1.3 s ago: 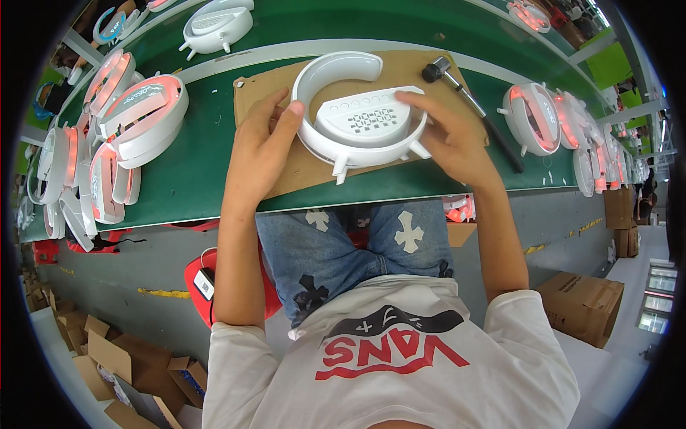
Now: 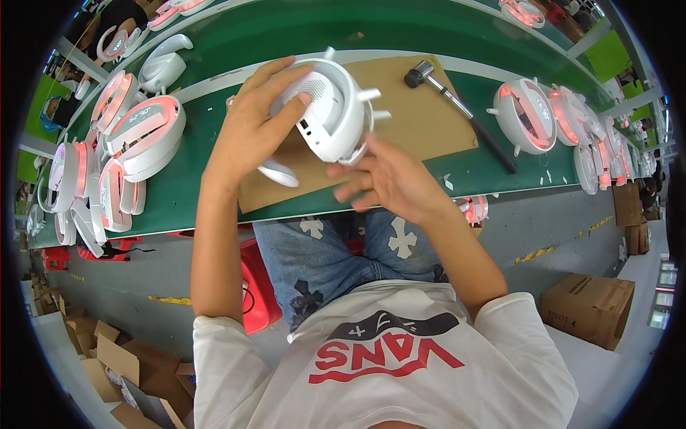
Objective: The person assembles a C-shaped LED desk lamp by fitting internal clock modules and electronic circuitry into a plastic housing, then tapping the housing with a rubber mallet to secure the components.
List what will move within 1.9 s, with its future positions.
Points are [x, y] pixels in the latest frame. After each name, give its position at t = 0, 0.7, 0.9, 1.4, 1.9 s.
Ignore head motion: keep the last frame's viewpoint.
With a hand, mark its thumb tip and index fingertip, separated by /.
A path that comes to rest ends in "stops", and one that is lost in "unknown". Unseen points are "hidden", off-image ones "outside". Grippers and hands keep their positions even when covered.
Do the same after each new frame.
white C-shaped LED clock lamp: [322, 116] [363, 115] [363, 114] [328, 109] [352, 103]
left hand: [305, 93]/[309, 64] [290, 142]/[290, 106] [313, 106]/[310, 84] [305, 103]/[286, 65] [321, 117]/[304, 54]
right hand: [376, 133]/[343, 144] [421, 149]/[392, 115] [405, 155]/[402, 105] [370, 177]/[351, 122] [371, 104]/[352, 45]

